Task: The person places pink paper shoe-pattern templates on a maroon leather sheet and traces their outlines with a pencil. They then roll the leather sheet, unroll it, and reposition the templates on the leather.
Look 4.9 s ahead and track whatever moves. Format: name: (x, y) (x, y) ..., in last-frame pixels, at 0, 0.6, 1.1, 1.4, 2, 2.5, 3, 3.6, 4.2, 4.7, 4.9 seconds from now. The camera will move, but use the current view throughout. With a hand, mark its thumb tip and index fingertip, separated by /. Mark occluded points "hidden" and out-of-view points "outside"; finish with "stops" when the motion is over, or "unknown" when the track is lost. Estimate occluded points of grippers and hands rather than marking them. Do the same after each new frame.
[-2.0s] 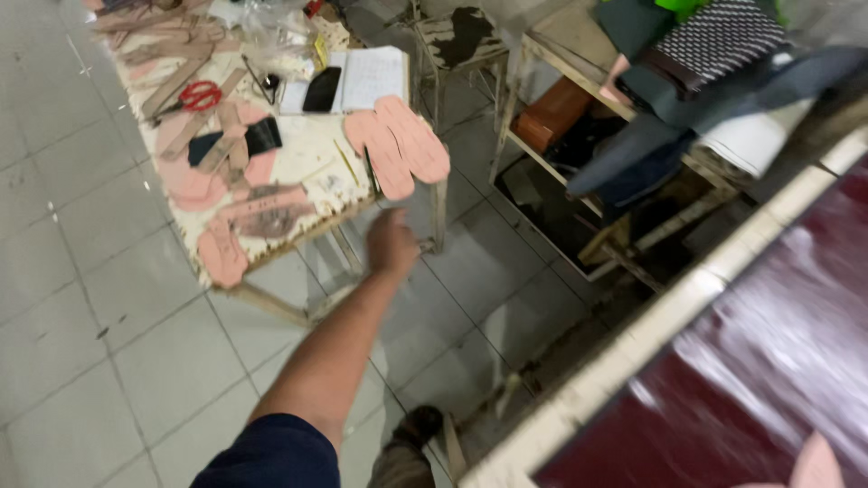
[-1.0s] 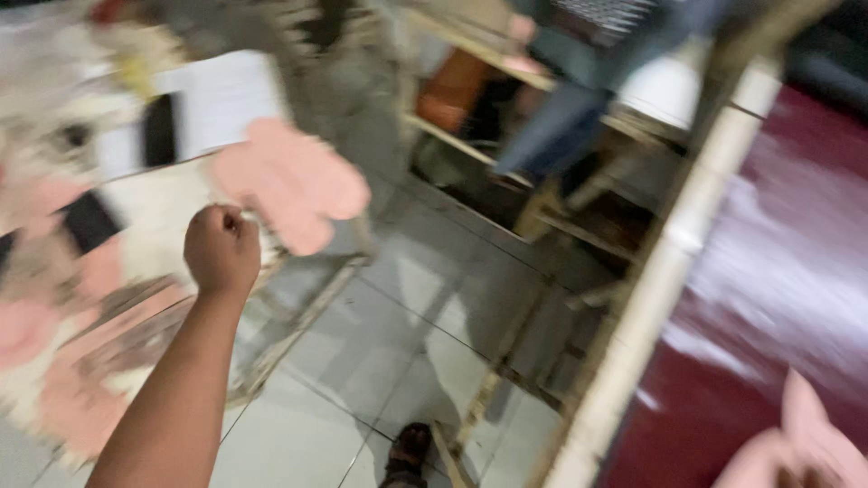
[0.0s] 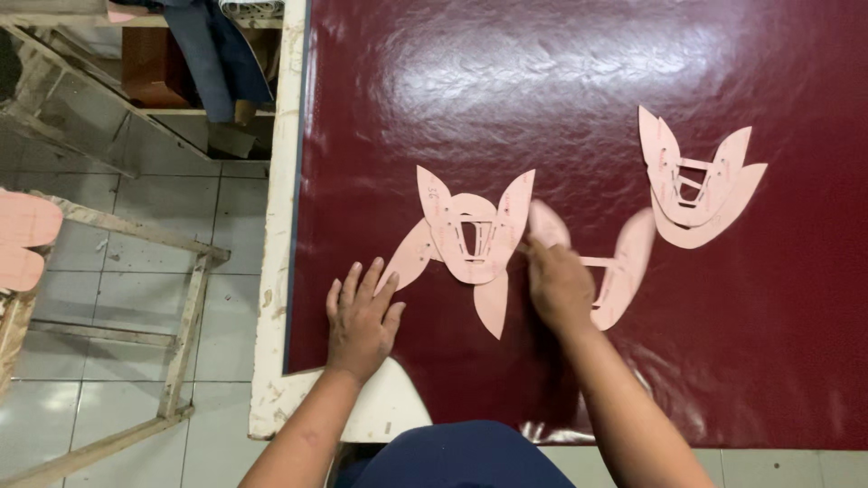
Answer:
thin yellow marking pencil: (529, 245) (494, 254) (427, 324) (416, 336) (420, 348) (427, 340) (438, 339) (434, 339) (428, 353) (454, 344) (457, 368)
pink U-shaped shoe template: (448, 251) (448, 251) (400, 295) (389, 300) (381, 290) (386, 278) (381, 282) stops
pink U-shaped shoe template: (475, 225) (491, 202) (552, 206) stops
left hand: (401, 306)/(394, 275) (389, 316)/(388, 278) (326, 343)/(337, 326) (314, 347)/(308, 311) (301, 344)/(315, 316) (290, 336)/(298, 310) (298, 337)/(310, 310) (304, 332)/(312, 303) (300, 331)/(311, 307) (295, 334)/(308, 312) (307, 340)/(312, 314)
right hand: (531, 256)/(531, 236) (489, 258)/(504, 233) (435, 330)/(449, 301) (434, 332)/(440, 298) (432, 348)/(441, 316) (436, 337)/(449, 312) (450, 334)/(455, 313) (448, 336)/(450, 316) (446, 342)/(451, 316) (458, 346)/(467, 321) (460, 367)/(468, 338)

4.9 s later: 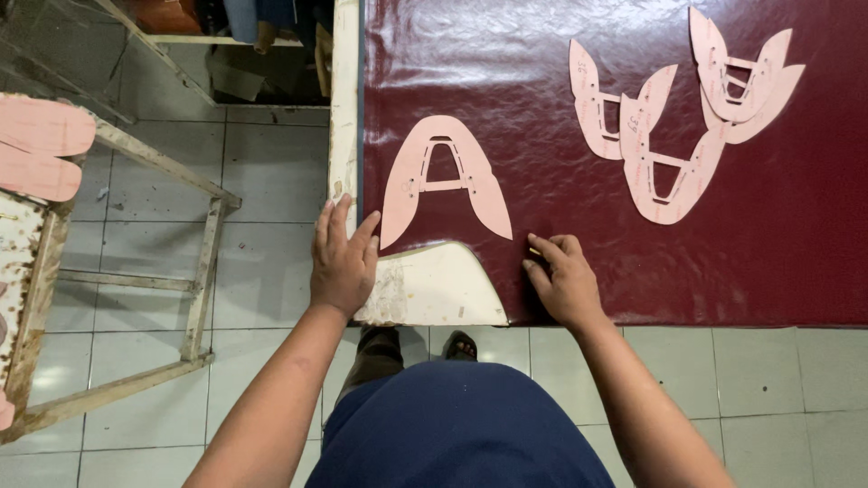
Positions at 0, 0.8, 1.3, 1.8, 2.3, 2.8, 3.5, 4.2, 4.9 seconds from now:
thin yellow marking pencil: (534, 251) (557, 288) (570, 310) (586, 318) (565, 317) (520, 235) (518, 240) stops
maroon leather sheet: (616, 156) (616, 156) (617, 162) (617, 179) (614, 158) (614, 139) stops
left hand: (374, 242)/(377, 217) (376, 253)/(368, 224) (499, 358)/(468, 350) (549, 404)/(545, 377) (483, 347)/(477, 334) (388, 256)/(385, 224) (380, 253)/(385, 237) (377, 250)/(380, 234) (377, 251)/(377, 233)
right hand: (525, 262)/(531, 236) (526, 281)/(538, 281) (564, 315)/(565, 308) (575, 325)/(573, 308) (554, 324)/(553, 309) (509, 250)/(518, 223) (507, 252)/(517, 227) stops

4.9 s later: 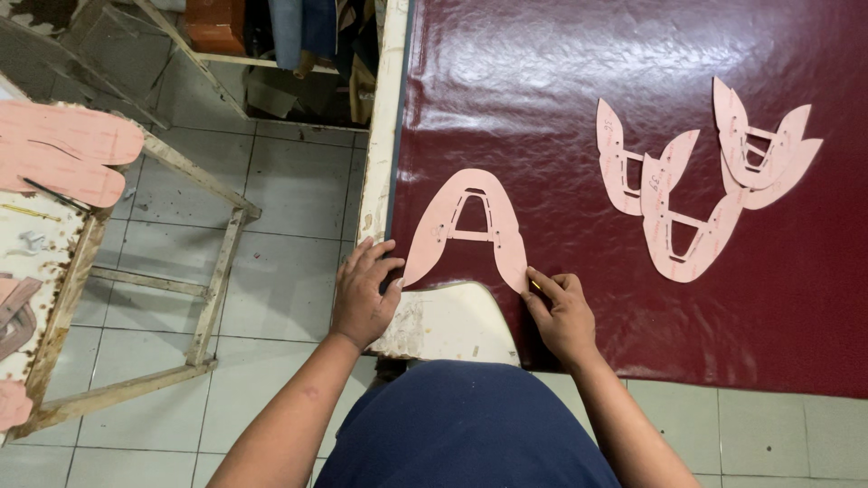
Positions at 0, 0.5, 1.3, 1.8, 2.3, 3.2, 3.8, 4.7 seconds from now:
thin yellow marking pencil: (534, 286) (535, 286) (535, 285) (535, 287) (536, 285) (532, 287) (522, 243) (407, 278)
left hand: (399, 283)/(400, 266) (399, 282)/(391, 259) (402, 284)/(392, 260) (401, 284)/(392, 262) (402, 282)/(392, 261) (400, 288)/(410, 267) (453, 280)/(451, 246) (488, 287)/(486, 270)
right hand: (525, 296)/(529, 270) (527, 294)/(530, 269) (528, 292)/(531, 268) (528, 294)/(531, 269) (528, 293)/(532, 267) (527, 295)/(529, 270) (513, 246)/(510, 237) (407, 274)/(406, 275)

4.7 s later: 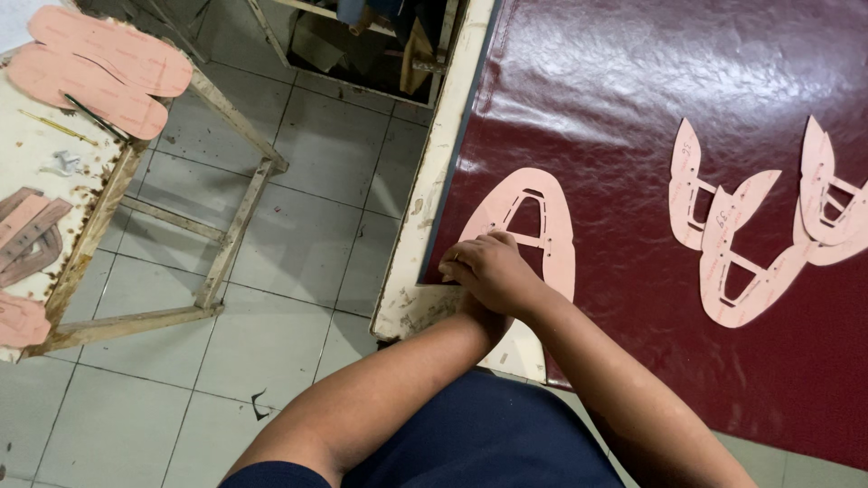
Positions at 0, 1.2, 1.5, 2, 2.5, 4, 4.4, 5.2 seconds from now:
thin yellow marking pencil: (448, 271) (570, 259) (571, 261) (571, 263) (572, 264) (516, 172) (568, 189) (581, 316)
left hand: (522, 292)/(521, 274) (547, 295)/(547, 243) (550, 295)/(551, 244) (551, 297)/(552, 246) (551, 298)/(550, 246) (549, 300)/(547, 246) (552, 298)/(549, 243) (530, 288)/(548, 245)
right hand: (449, 268)/(445, 268) (551, 272)/(574, 236) (549, 274)/(573, 238) (548, 275)/(572, 240) (547, 276)/(572, 240) (510, 163)/(517, 164) (569, 188)/(574, 184) (589, 324)/(590, 317)

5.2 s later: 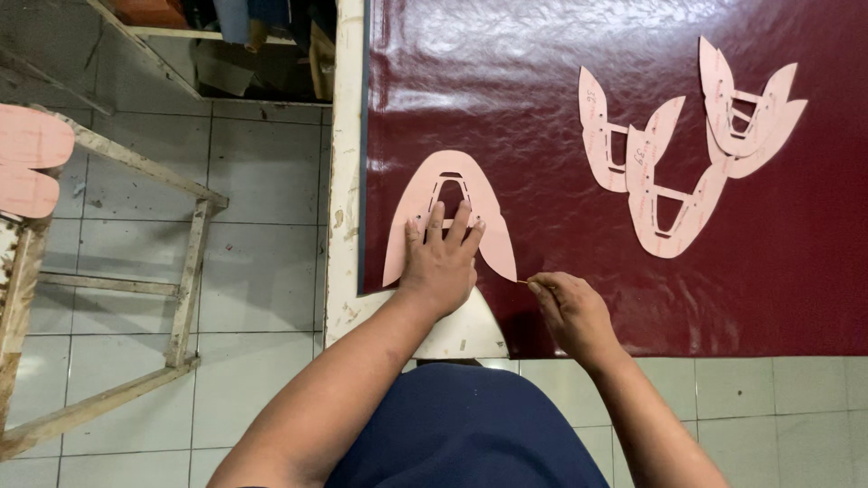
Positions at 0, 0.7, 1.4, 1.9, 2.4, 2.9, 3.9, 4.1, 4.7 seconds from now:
thin yellow marking pencil: (525, 282) (492, 239) (493, 250) (503, 220) (482, 226) (475, 224) (440, 179) (437, 219) (437, 222)
left hand: (471, 267)/(479, 221) (449, 248)/(472, 204) (414, 239)/(439, 195) (405, 231)/(420, 205) (417, 238)/(447, 224) (412, 239)/(447, 224) (412, 228)/(417, 219) (408, 229)/(416, 216) (400, 227)/(414, 219)
right hand: (533, 288)/(533, 280) (493, 244)/(492, 237) (491, 258)/(488, 233) (502, 221)/(499, 221) (491, 227)/(490, 220) (480, 226)/(480, 218) (444, 183)/(444, 175) (443, 221)/(441, 211) (441, 231)/(441, 221)

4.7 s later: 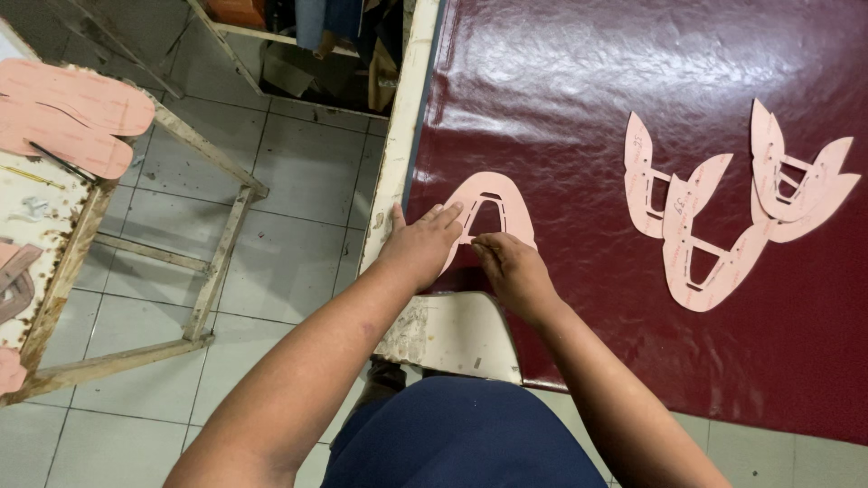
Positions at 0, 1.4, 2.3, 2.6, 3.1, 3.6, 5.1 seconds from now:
thin yellow marking pencil: (473, 241) (435, 285) (466, 240) (464, 241) (472, 226) (481, 213) (501, 181)
left hand: (436, 241)/(450, 234) (433, 237)/(453, 228) (427, 243)/(451, 229) (433, 246)/(452, 225) (440, 255)/(452, 227) (448, 251)/(455, 224) (437, 245)/(469, 224)
right hand: (476, 250)/(477, 241) (437, 296)/(434, 288) (468, 244)/(470, 239) (466, 248)/(468, 242) (473, 231)/(474, 224) (481, 222)/(483, 218) (496, 179)/(500, 178)

